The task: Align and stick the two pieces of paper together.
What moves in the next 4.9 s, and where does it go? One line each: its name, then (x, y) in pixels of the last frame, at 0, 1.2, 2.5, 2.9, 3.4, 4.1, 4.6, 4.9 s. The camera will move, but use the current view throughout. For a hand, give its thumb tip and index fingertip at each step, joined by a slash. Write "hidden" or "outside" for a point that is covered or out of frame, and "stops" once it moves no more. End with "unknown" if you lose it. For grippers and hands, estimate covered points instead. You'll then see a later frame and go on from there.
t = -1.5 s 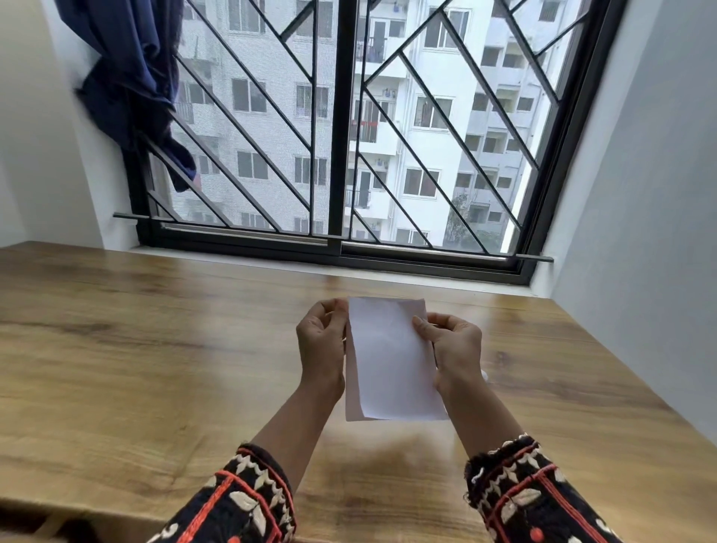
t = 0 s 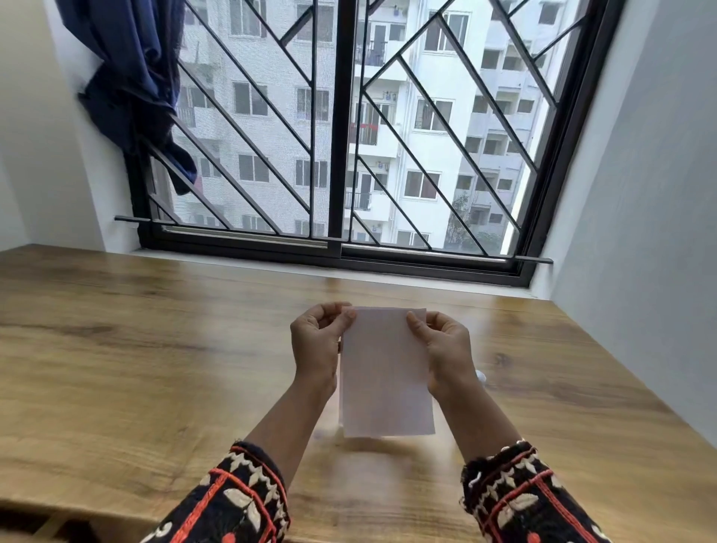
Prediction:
white paper sheets: (385, 372) (385, 377) (378, 360) (378, 355) (381, 338) (398, 354) (391, 355) (397, 340)
left hand: (355, 311)/(353, 308) (361, 321)/(354, 316) (374, 299)/(374, 299) (372, 287)/(375, 290) (356, 272)/(358, 276) (414, 281)/(414, 275) (396, 274)/(402, 278) (382, 266)/(390, 266)
right hand: (405, 315)/(408, 321) (404, 320)/(404, 323) (370, 305)/(377, 303) (371, 300)/(376, 297) (408, 295)/(411, 296) (396, 293)/(411, 296) (391, 295)/(398, 299) (398, 305)/(410, 312)

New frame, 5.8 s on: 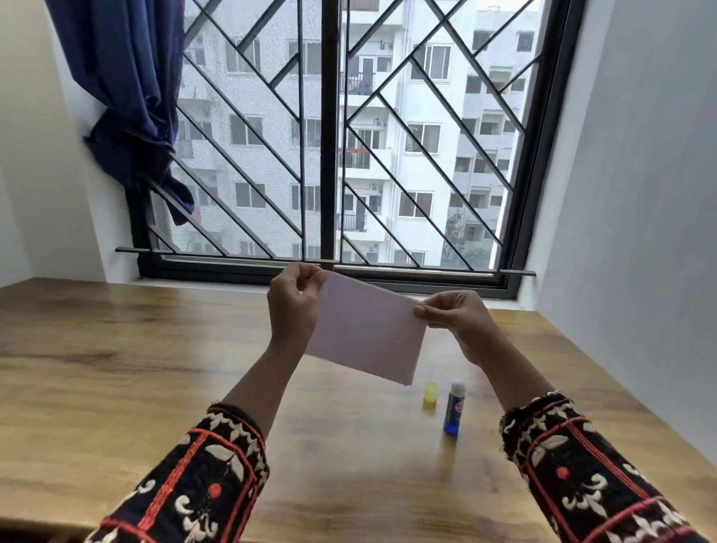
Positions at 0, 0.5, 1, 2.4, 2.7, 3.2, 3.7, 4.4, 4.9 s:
white paper sheets: (365, 328) (373, 347) (364, 352) (365, 353) (364, 349) (371, 336) (356, 327) (339, 340) (332, 368)
left hand: (321, 273)/(322, 279) (383, 302)/(379, 286) (385, 304)/(384, 304) (383, 292)/(385, 279) (378, 288)/(381, 290) (361, 275)/(369, 276) (334, 265)/(338, 267) (294, 303)/(290, 305) (294, 341)/(290, 342)
right hand: (412, 314)/(415, 314) (390, 310)/(393, 309) (382, 313)/(385, 310) (386, 304)/(388, 304) (383, 300)/(384, 298) (385, 315)/(390, 320) (401, 334)/(403, 332) (394, 309)/(394, 310) (373, 350)/(381, 335)

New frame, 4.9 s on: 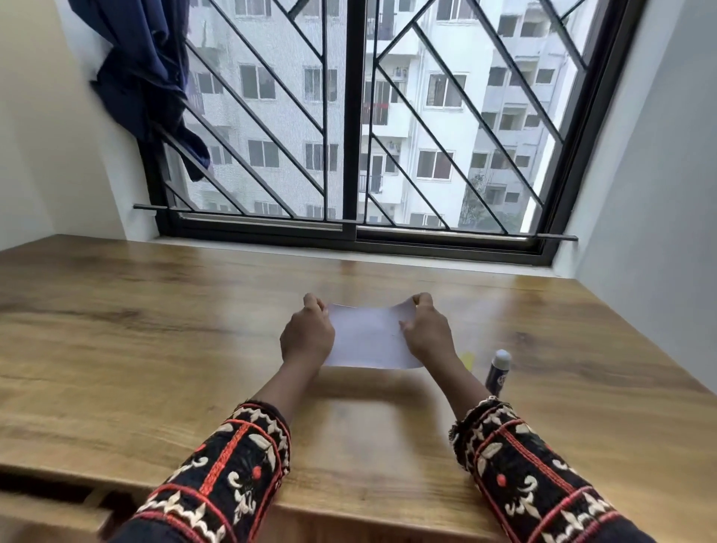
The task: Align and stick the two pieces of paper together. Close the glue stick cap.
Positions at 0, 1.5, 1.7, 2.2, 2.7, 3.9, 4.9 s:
white paper sheets: (367, 336) (373, 362) stops
blue glue stick: (496, 375) (496, 375) (496, 375) (525, 389) (519, 342) (477, 307) (472, 313)
left hand: (321, 305)/(317, 306) (404, 340)/(382, 308) (448, 353)/(422, 317) (510, 384)/(494, 367) (483, 328)/(488, 314) (461, 304)/(456, 292) (451, 308)/(449, 297)
right hand: (405, 316)/(413, 301) (425, 305)/(440, 271) (474, 300)/(476, 276) (547, 313)/(518, 309) (502, 336)/(470, 359) (452, 315)/(433, 320) (463, 308)/(427, 325)

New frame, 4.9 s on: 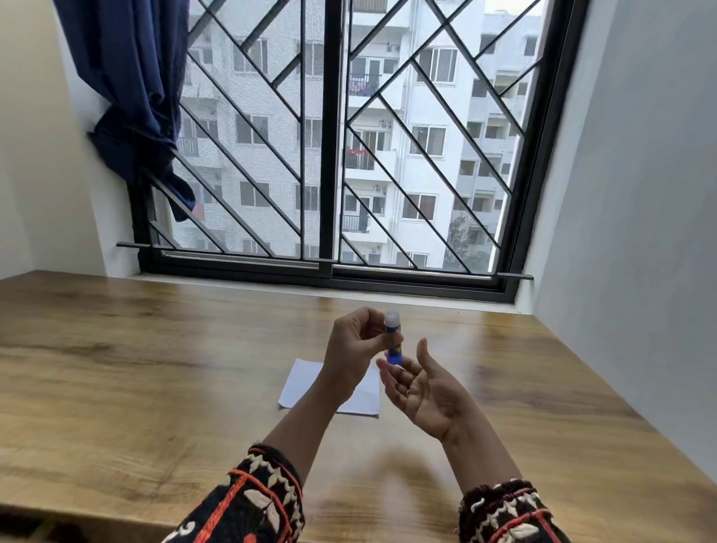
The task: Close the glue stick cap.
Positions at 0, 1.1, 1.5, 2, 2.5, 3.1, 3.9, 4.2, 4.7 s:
blue glue stick: (393, 338) (390, 347) (391, 351) (382, 350) (384, 347) (388, 348) (365, 353) (366, 357) (367, 360)
left hand: (398, 338)/(396, 329) (397, 348)/(386, 338) (400, 355)/(390, 344) (395, 349)/(379, 341) (392, 347)/(385, 339) (394, 346)/(394, 335) (381, 346)/(367, 343) (377, 350)/(370, 345) (378, 353)/(371, 346)
right hand: (412, 339)/(381, 355) (393, 358)/(381, 360) (394, 353)/(378, 370) (388, 375)/(377, 356) (390, 357)/(375, 364) (392, 355)/(375, 367) (407, 377)/(406, 371) (437, 372)/(422, 367) (423, 389)/(404, 388)

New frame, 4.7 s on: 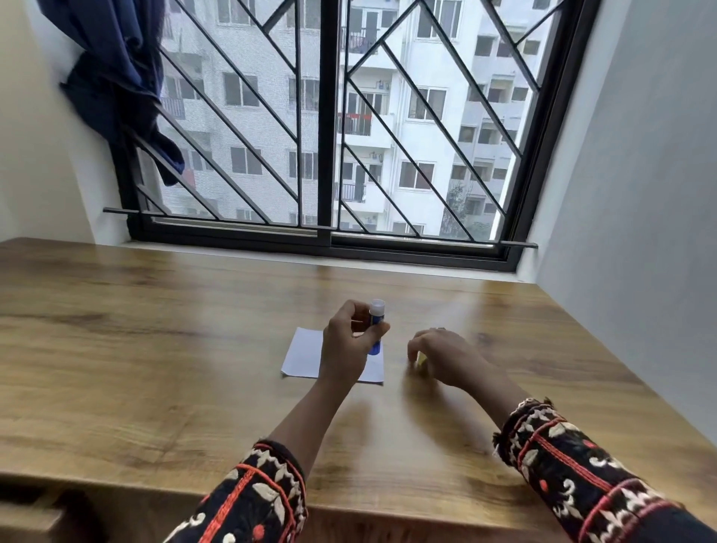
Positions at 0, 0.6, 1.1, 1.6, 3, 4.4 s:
blue glue stick: (375, 328) (376, 328) (384, 329) (390, 329) (388, 332) (393, 319)
yellow glue stick cap: (421, 359) (417, 331) (406, 292) (401, 302) (402, 308) (403, 297)
left hand: (384, 321)/(376, 314) (387, 321)/(376, 314) (394, 321)/(388, 314) (399, 323)/(394, 314) (402, 328)/(395, 320) (403, 319)/(397, 310)
right hand: (427, 357)/(408, 356) (416, 328)/(406, 323) (407, 296)/(397, 278) (406, 307)/(396, 290) (399, 312)/(389, 296) (402, 322)/(397, 285)

